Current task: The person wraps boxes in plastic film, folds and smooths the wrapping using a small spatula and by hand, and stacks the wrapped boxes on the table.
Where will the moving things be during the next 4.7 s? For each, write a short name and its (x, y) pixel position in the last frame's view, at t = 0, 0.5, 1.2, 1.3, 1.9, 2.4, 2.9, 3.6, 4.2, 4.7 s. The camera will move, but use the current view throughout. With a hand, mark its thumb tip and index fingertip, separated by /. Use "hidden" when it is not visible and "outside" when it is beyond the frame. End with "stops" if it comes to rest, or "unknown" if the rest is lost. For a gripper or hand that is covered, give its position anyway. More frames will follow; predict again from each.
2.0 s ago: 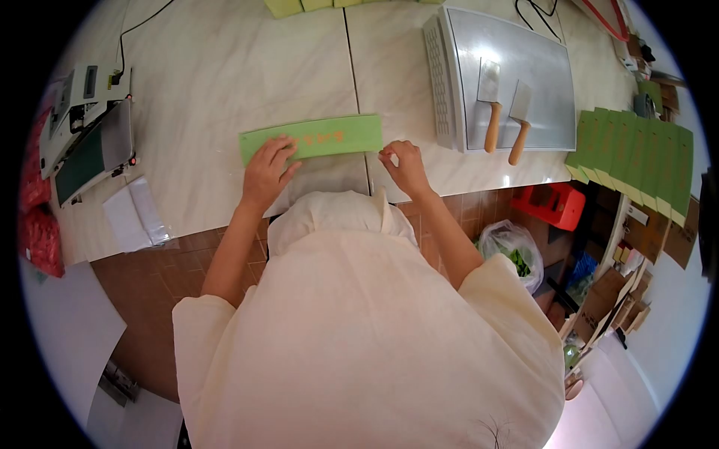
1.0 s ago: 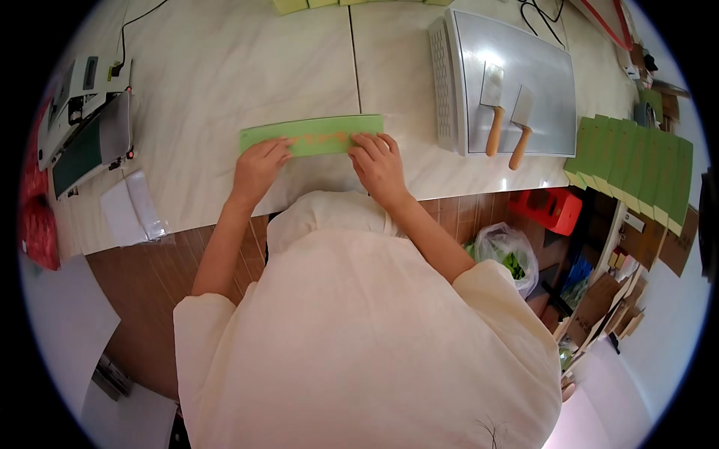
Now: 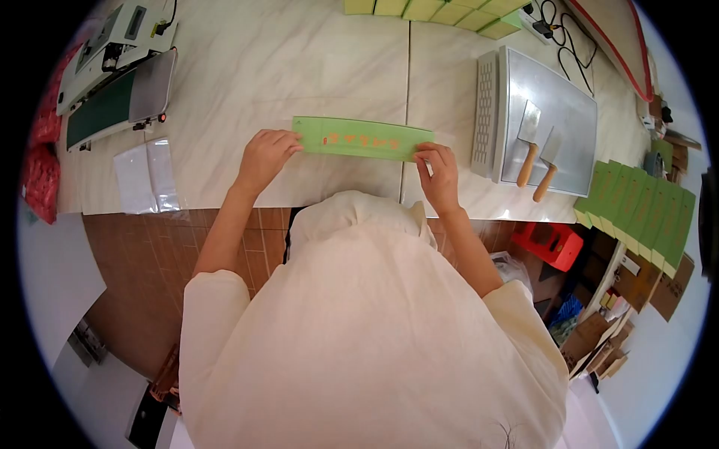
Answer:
clear plastic film sheet: (362, 149) (362, 147) (362, 139) stops
left hand: (299, 147)/(293, 143) (300, 146)/(294, 141) (299, 144)/(295, 142) (300, 143)/(295, 142) (301, 140)/(295, 139) (300, 142)/(297, 139) (301, 139)/(294, 140) (303, 138)/(295, 139) (240, 138)/(237, 143) (277, 134)/(276, 130)
right hand: (418, 158)/(421, 156) (442, 166)/(445, 161) (414, 151)/(419, 140) (415, 151)/(418, 144) (417, 144)/(421, 140) (422, 148)/(423, 148) (422, 142)/(426, 140) (353, 162)/(335, 146) (343, 155)/(323, 132) (345, 152)/(325, 132)

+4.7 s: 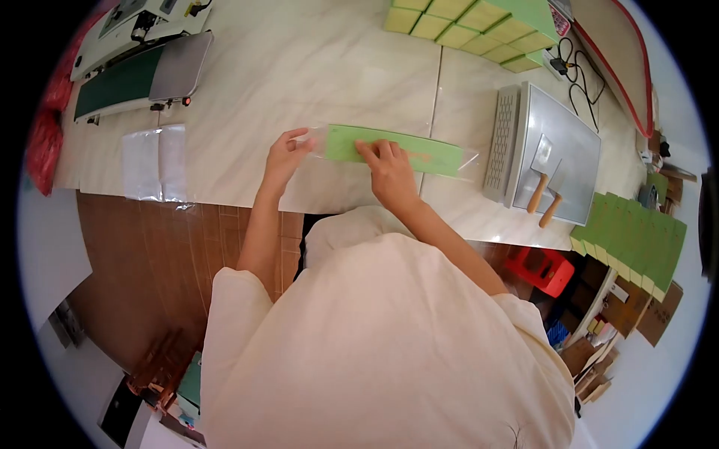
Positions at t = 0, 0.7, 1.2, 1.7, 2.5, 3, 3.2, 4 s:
metal spatula with wooden handle: (541, 171) (541, 171) (541, 171) (541, 171) (541, 171) (540, 168) (506, 149) (413, 142)
left hand: (310, 138)/(307, 133) (348, 144)/(351, 124) stops
right hand: (378, 165)/(362, 142) (376, 162)/(365, 146) (465, 154)/(493, 153) (456, 156)/(453, 160) (513, 170)/(515, 173) (534, 182)/(540, 189) (515, 172)/(515, 166) (437, 152)/(436, 145)

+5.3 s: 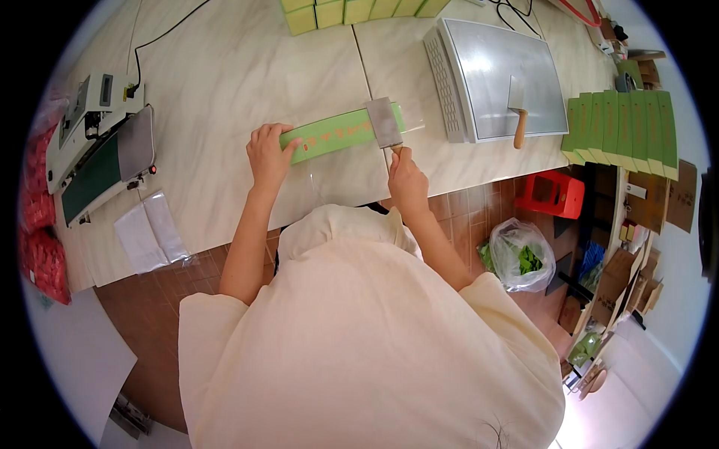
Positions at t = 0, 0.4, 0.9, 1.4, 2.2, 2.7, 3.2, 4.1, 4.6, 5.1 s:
metal spatula with wooden handle: (389, 137) (399, 131) (408, 129) (306, 153) (332, 132) (319, 167) (350, 153) (283, 124) (498, 102) (495, 99)
left hand: (297, 141)/(288, 130) (297, 141)/(289, 130) (271, 148)/(253, 139) (257, 152)/(269, 157) (259, 153)/(266, 162) (261, 153)/(270, 159) (262, 153)/(269, 159) (255, 154)/(270, 159) (255, 146)/(267, 150) (269, 145)/(266, 149)
right hand: (392, 155)/(401, 158) (403, 151)/(411, 153) (419, 149)/(422, 144) (327, 146)/(323, 141) (352, 146)/(354, 135) (337, 183)/(339, 173) (358, 173)/(364, 170) (290, 151)/(300, 148) (499, 108)/(498, 116) (407, 115)/(405, 119)

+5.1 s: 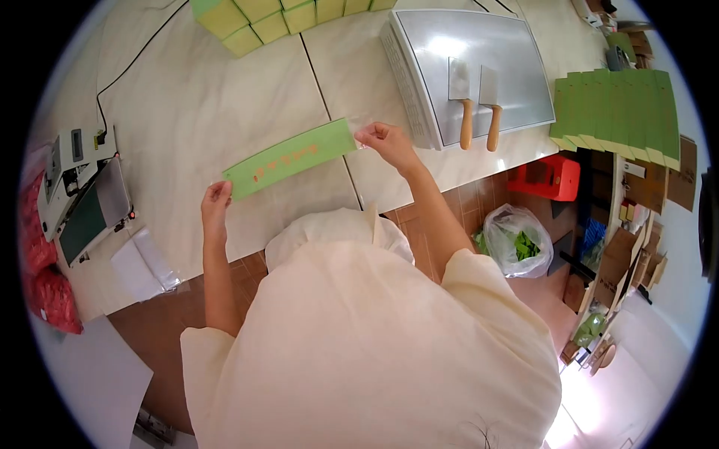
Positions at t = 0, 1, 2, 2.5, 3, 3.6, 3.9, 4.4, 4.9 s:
green box with yellow ends: (290, 157) (290, 155) (285, 157) (284, 158) (280, 158) (258, 173) (225, 183) (235, 180) (248, 171)
clear plastic film sheet: (290, 157) (290, 155) (285, 157) (284, 158) (280, 158) (254, 174) (225, 183) (235, 180) (248, 171)
left hand: (226, 182)/(226, 184) (226, 182)/(228, 185) (228, 176)/(232, 181) (228, 176)/(231, 181) (212, 181)/(219, 183) (199, 207)/(225, 189) (151, 222)/(177, 164) (186, 178)/(174, 164) (249, 165)/(238, 177)
right hand: (358, 131)/(360, 134) (356, 123)/(356, 130) (357, 119)/(358, 125) (359, 120)/(358, 128) (372, 112)/(372, 118) (275, 185)/(255, 150) (272, 188)/(266, 147) (487, 112)/(501, 106) (497, 112)/(504, 114)

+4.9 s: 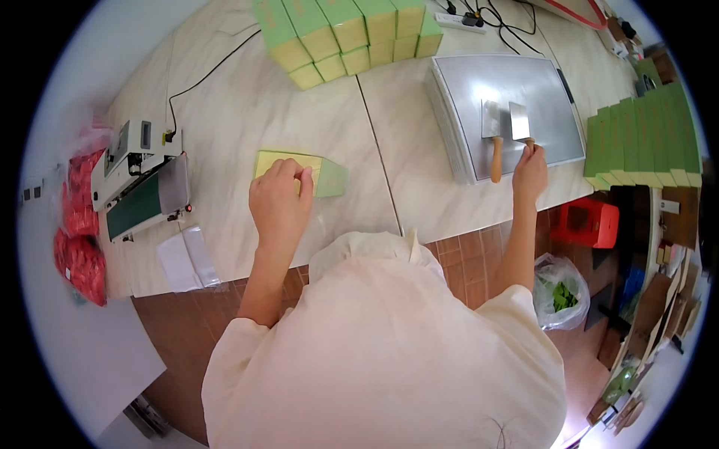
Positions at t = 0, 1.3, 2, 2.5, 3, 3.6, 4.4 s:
green box with yellow ends: (306, 174) (278, 168) (288, 176) (285, 169) (278, 178) (288, 181) (307, 157)
clear plastic film sheet: (306, 174) (278, 168) (288, 176) (285, 169) (278, 178) (288, 181) (307, 157)
metal spatula with wooden handle: (522, 135) (323, 189) (359, 200) (323, 190) (315, 174) (314, 172) (525, 141)
left hand: (307, 170)/(297, 178) (275, 192)/(269, 191) (282, 172)/(280, 169) (279, 165)/(274, 161) (281, 153)/(278, 132) (281, 171)/(282, 173) (299, 166)/(279, 133)
right hand: (524, 147)/(532, 149) (349, 198)/(348, 191) (389, 214)/(387, 199) (357, 202)/(354, 190) (350, 186)/(349, 175) (346, 180)/(354, 179) (529, 151)/(531, 154)

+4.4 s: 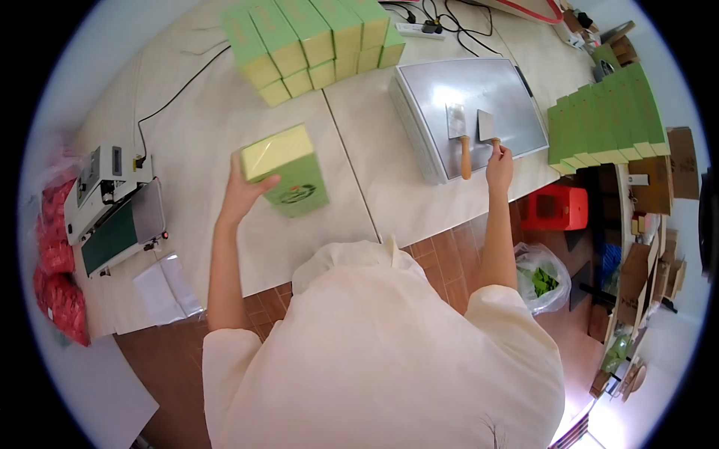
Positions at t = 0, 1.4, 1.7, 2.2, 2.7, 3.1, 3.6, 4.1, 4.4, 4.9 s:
metal spatula with wooden handle: (461, 136) (461, 136) (459, 133) (384, 161) (357, 181) (341, 177) (357, 180) (365, 182) (368, 181) hidden
left hand: (278, 180)/(255, 150) (242, 175)/(241, 162) (299, 170)/(293, 182) (298, 173)/(291, 177) (283, 172)/(276, 173) (274, 172)/(270, 159) (274, 173)/(266, 168) (291, 168)/(278, 158) (293, 166)/(277, 157) (297, 175)/(283, 165)
right hand: (495, 146)/(496, 148) (388, 150)/(400, 125) (459, 150)/(468, 146) (418, 165)/(418, 156) (385, 189)/(388, 179) (368, 183)/(369, 176) (386, 187)/(388, 179) (394, 190)/(396, 182) (398, 189)/(401, 181) unknown

